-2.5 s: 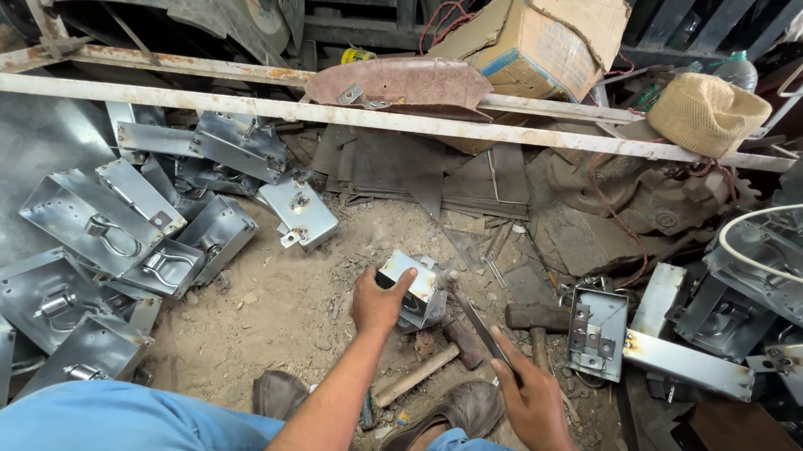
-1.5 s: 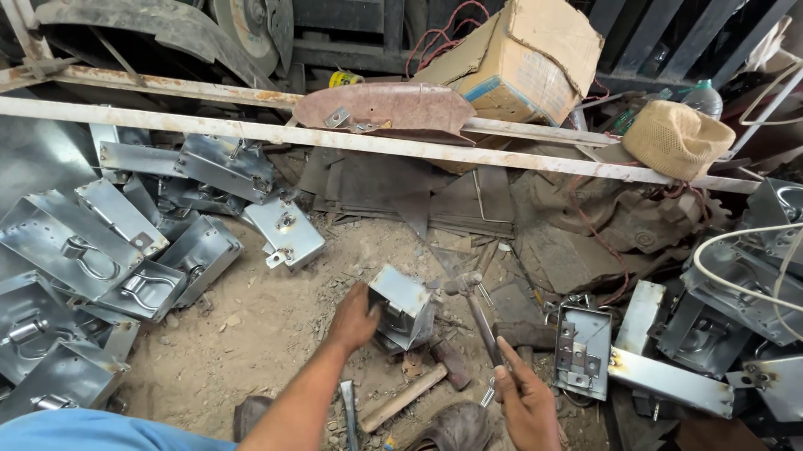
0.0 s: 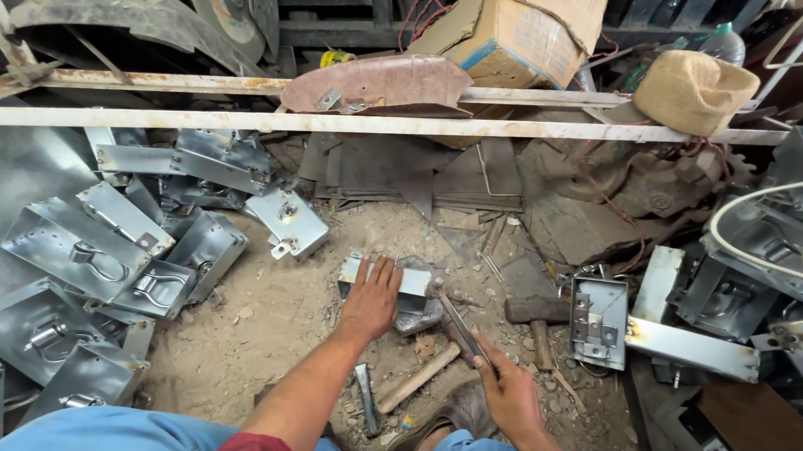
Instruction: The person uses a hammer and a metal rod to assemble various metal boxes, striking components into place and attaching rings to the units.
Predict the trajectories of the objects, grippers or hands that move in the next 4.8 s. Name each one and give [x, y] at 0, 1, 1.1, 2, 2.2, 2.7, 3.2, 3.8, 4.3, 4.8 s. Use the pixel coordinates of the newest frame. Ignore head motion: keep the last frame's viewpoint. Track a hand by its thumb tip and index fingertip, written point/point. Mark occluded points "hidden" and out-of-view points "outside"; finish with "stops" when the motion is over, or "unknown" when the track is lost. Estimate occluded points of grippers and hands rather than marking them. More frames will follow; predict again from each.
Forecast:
ball-peen hammer with steel handle: [464, 331] [480, 319] [482, 319] [495, 312] [494, 314] [490, 310] [486, 310] [467, 338] [469, 324] [465, 310]
left hand: [391, 306]/[398, 265] [387, 282]/[399, 260] [389, 272]/[404, 254] [392, 305]/[385, 282] [382, 317]/[394, 306] [387, 280]/[391, 277] [403, 280]/[397, 282] [412, 271]/[401, 281] [410, 275]/[401, 287] [407, 277]/[397, 292]
right hand: [476, 362]/[482, 336] [493, 358]/[495, 324] [494, 357]/[496, 325] [506, 353]/[509, 321] [503, 352]/[512, 318] [500, 346]/[513, 313] [499, 341]/[504, 322] [481, 356]/[488, 365] [482, 345]/[489, 360] [475, 336]/[480, 348]

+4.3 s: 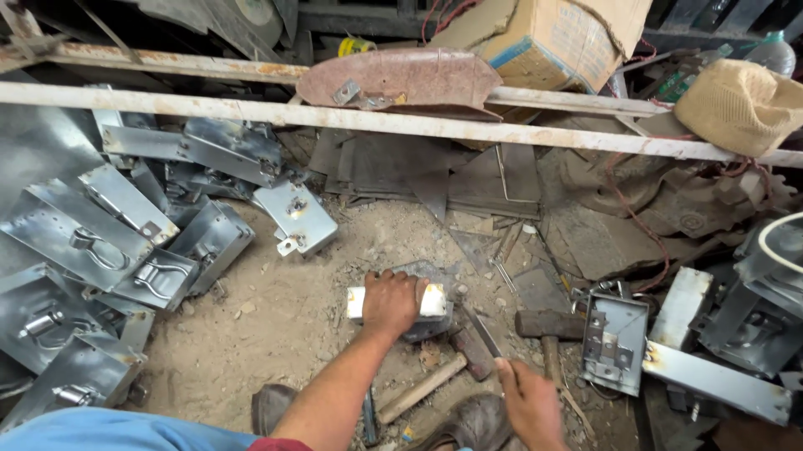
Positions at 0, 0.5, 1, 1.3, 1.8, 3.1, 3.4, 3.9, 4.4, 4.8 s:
galvanized metal latch box with ring: [397, 303] [395, 304] [396, 308] [397, 305] [398, 306] [433, 263] [424, 235] [423, 282] [418, 292] [420, 290]
ball-peen hammer with steel handle: [484, 336] [482, 321] [496, 310] [494, 324] [487, 349] [500, 339] [510, 328] [514, 335] [516, 345] [508, 337]
left hand: [425, 281]/[414, 291] [421, 282]/[409, 296] [424, 287]/[414, 302] [424, 285]/[413, 296] [424, 284]/[411, 305] [441, 233]/[453, 237] [437, 267]/[422, 243] [442, 318]/[423, 299] [441, 330]/[416, 310] [440, 332]/[416, 314]
right hand: [498, 360]/[503, 375] [492, 350]/[496, 362] [506, 346]/[509, 363] [507, 361]/[510, 369] [496, 376]/[505, 384] [520, 373]/[519, 398] [527, 368]/[520, 389] [524, 383]/[518, 391] [522, 398]/[511, 408] [522, 394]/[517, 401]

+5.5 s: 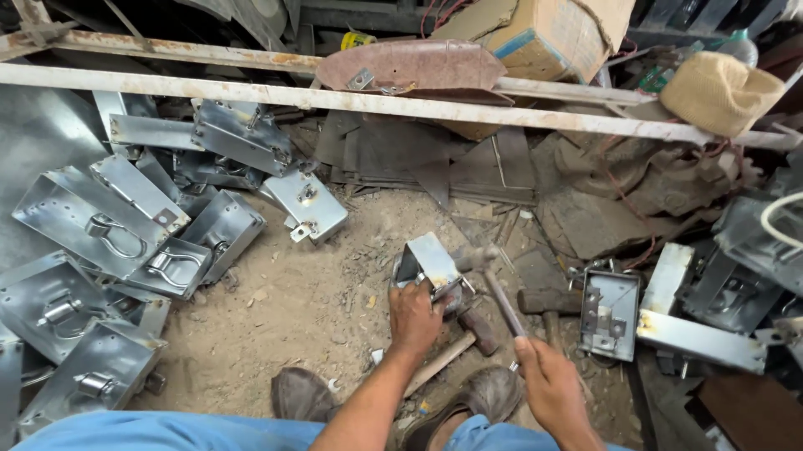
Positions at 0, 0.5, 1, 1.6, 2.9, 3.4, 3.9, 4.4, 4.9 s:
ball-peen hammer with steel handle: [503, 303] [532, 294] [516, 306] [507, 305] [493, 307] [502, 303] [493, 307] [481, 312] [477, 313]
right hand: [524, 344]/[524, 360] [542, 348]/[534, 358] [521, 348]/[528, 308] [522, 343]/[521, 306] [516, 351]/[506, 309] [523, 343]/[519, 304] [513, 353]/[506, 313] [508, 359]/[499, 318] [507, 358]/[498, 321]

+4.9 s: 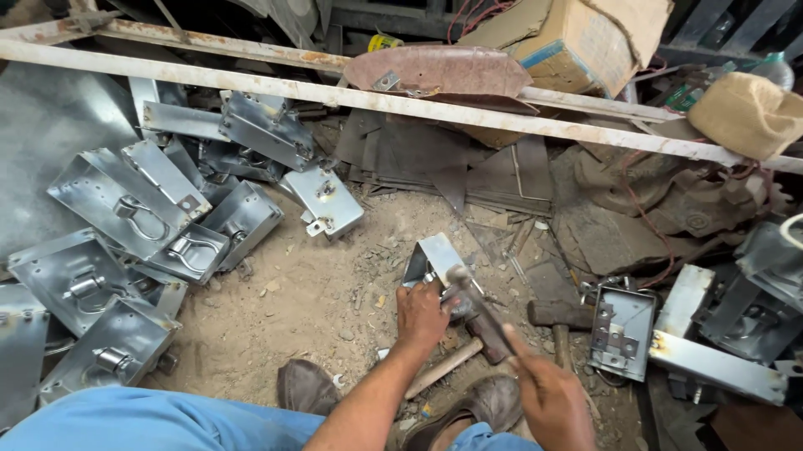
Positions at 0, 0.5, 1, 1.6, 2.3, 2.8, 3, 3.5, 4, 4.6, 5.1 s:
galvanized metal latch box with ring: [435, 266] [436, 263] [441, 266] [415, 299] [419, 292] [420, 295] [419, 294] [416, 296] [416, 298] [420, 297] [464, 284]
ball-peen hammer with steel handle: [489, 318] [510, 312] [516, 314] [519, 316] [506, 304] [491, 310] [506, 305] [487, 317] [521, 307] [508, 314] [534, 313]
left hand: [459, 303]/[439, 291] [456, 300]/[439, 287] [457, 301]/[442, 287] [456, 282]/[449, 291] [459, 277]/[439, 288] [458, 279]/[439, 292] [457, 277]/[443, 288] [455, 278]/[438, 289] [456, 280]/[440, 293] [459, 282]/[440, 291] [457, 250]/[439, 271]
right hand: [517, 366]/[511, 328] [527, 365]/[529, 328] [530, 355]/[545, 317] [524, 355]/[533, 320] [517, 348]/[518, 312] [507, 351]/[505, 316] [518, 355]/[515, 323] [507, 367]/[501, 331] [540, 359]/[537, 323] [527, 353]/[521, 315] [540, 347]/[542, 322]

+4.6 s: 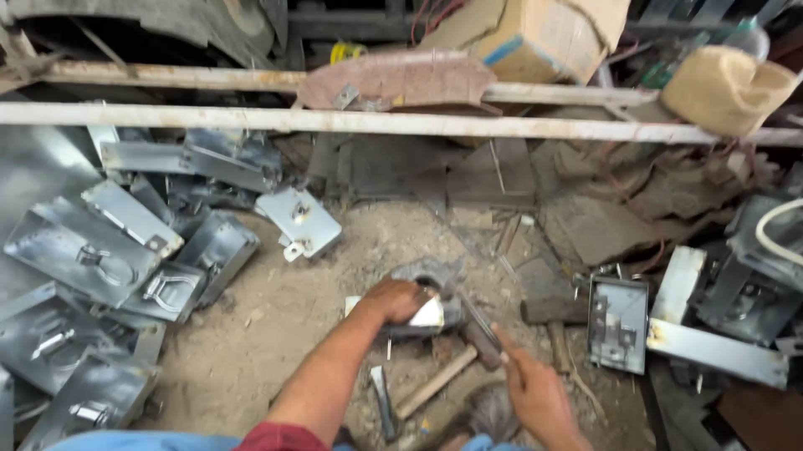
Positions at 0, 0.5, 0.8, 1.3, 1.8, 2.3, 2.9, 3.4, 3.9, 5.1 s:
galvanized metal latch box with ring: [395, 314] [433, 300] [446, 291] [458, 297] [461, 305] [449, 275] [423, 277] [417, 277] [387, 280] [392, 288]
ball-peen hammer with steel handle: [482, 326] [513, 323] [520, 317] [517, 322] [518, 337] [530, 310] [496, 321] [488, 330] [482, 330] [477, 325]
left hand: [433, 295]/[416, 305] [422, 266]/[408, 288] [422, 251]/[422, 279] [427, 259]/[432, 289] [452, 310]/[451, 301] [452, 326]/[445, 285] [441, 338]/[424, 295] [440, 324]/[422, 297] [423, 318]/[397, 296] [431, 323]/[413, 317]
right hand: [503, 365]/[494, 325] [518, 355]/[519, 329] [522, 346]/[523, 321] [515, 348]/[520, 323] [486, 359]/[510, 323] [501, 351]/[525, 314] [474, 363]/[495, 322] [478, 369]/[492, 334] [484, 369]/[491, 332] [499, 367]/[489, 331]

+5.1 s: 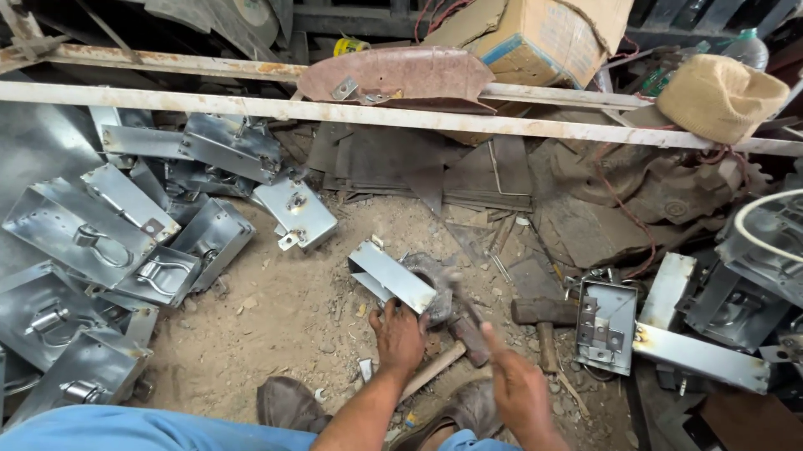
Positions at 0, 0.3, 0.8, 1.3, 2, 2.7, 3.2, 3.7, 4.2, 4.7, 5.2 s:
galvanized metal latch box with ring: [390, 279] [391, 278] [389, 279] [386, 277] [380, 276] [396, 274] [395, 270] [390, 300] [418, 337] [578, 376] hidden
ball-peen hammer with steel handle: [472, 313] [483, 312] [464, 339] [472, 335] [451, 345] [445, 366] stops
left hand: [427, 315]/[410, 309] [427, 315]/[411, 309] [425, 315]/[409, 308] [436, 324]/[412, 297] [405, 311]/[393, 300] [402, 342]/[388, 308] [403, 334]/[386, 304] [400, 354]/[385, 325] [429, 390]/[408, 369] [376, 325]/[367, 306] [428, 419]/[425, 363]
right hand: [493, 359]/[484, 323] [494, 353]/[492, 319] [485, 378]/[477, 343] [481, 368]/[496, 329] [467, 386]/[466, 347] [456, 378]/[466, 338] [451, 384]/[454, 335] [445, 359]/[473, 309] [429, 353]/[485, 340] [628, 393]/[626, 384] outside

